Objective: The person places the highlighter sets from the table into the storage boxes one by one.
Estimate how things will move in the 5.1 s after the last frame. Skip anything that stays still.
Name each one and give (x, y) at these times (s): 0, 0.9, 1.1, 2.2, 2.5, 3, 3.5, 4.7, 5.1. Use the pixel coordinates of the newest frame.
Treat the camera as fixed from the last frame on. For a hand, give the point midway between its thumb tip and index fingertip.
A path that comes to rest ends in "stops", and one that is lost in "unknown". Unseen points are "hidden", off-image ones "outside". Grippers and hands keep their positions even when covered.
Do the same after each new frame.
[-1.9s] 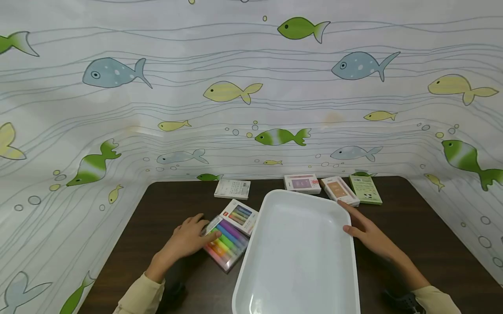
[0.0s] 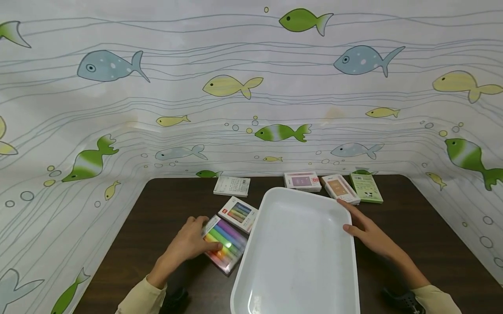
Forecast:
clear pack of neon highlighters: (224, 244) (221, 247) (219, 247) (215, 247) (213, 246) (211, 245) (212, 245) (222, 249) (235, 249)
left hand: (210, 235) (206, 235) (204, 235) (199, 228) (198, 226) (197, 224) (198, 223) (209, 225) (221, 223)

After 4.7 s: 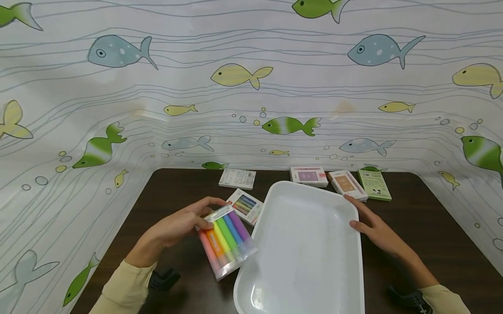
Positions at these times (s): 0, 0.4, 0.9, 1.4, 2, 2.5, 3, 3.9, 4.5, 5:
clear pack of neon highlighters: (226, 241) (237, 241) (253, 241) (263, 240) (286, 248) (299, 253) (306, 255) stops
left hand: (213, 216) (226, 215) (245, 216) (256, 214) (284, 220) (299, 224) (305, 220) (279, 201) (259, 197) (244, 196)

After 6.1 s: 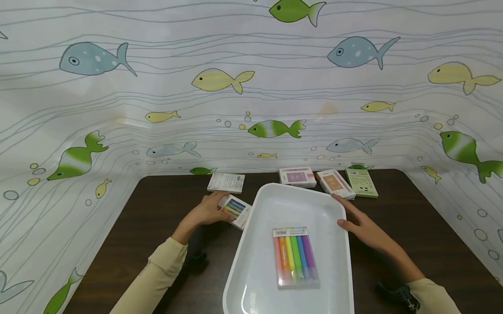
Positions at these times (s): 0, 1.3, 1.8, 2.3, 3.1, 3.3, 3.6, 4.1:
white box of muted highlighters: (236, 211) (236, 221) (237, 218) (238, 212) (233, 215) (233, 215) (231, 212) (225, 207)
left hand: (226, 207) (227, 212) (225, 213) (224, 209) (218, 207) (217, 205) (215, 202) (210, 195)

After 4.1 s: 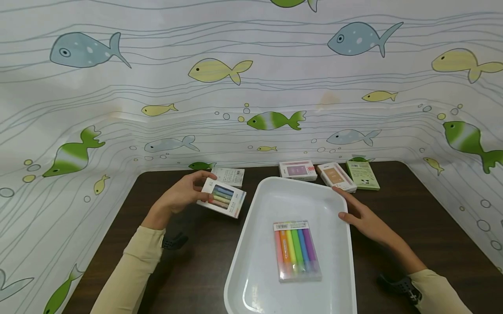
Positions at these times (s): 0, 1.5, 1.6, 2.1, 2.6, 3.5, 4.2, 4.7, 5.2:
white box of muted highlighters: (222, 197) (233, 201) (235, 203) (244, 211) (251, 221) (265, 259) (269, 281) stops
left hand: (209, 189) (220, 193) (222, 194) (231, 201) (238, 209) (256, 244) (261, 233) (256, 223) (244, 207)

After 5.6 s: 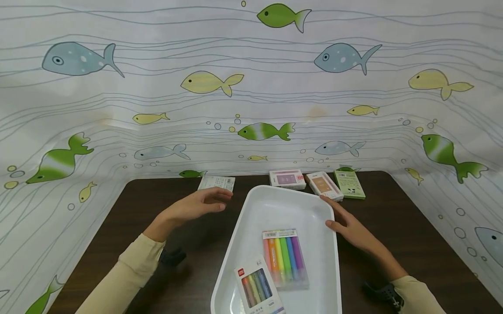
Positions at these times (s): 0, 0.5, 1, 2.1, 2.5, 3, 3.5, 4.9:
small white box with printed text: (217, 183) (217, 183) (217, 183) (219, 184) (218, 186) (217, 184) (220, 176) (264, 198)
left hand: (224, 203) (219, 189) (215, 183) (210, 183) (211, 184) (209, 180) (211, 171) (257, 191)

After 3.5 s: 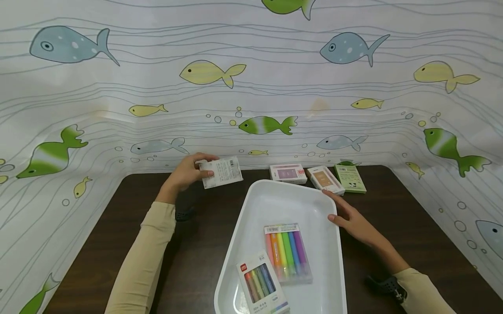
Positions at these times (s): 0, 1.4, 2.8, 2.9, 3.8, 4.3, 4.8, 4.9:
small white box with printed text: (221, 172) (267, 194) (274, 217) stops
left hand: (211, 167) (260, 187) (261, 184) (260, 182) (251, 179) stops

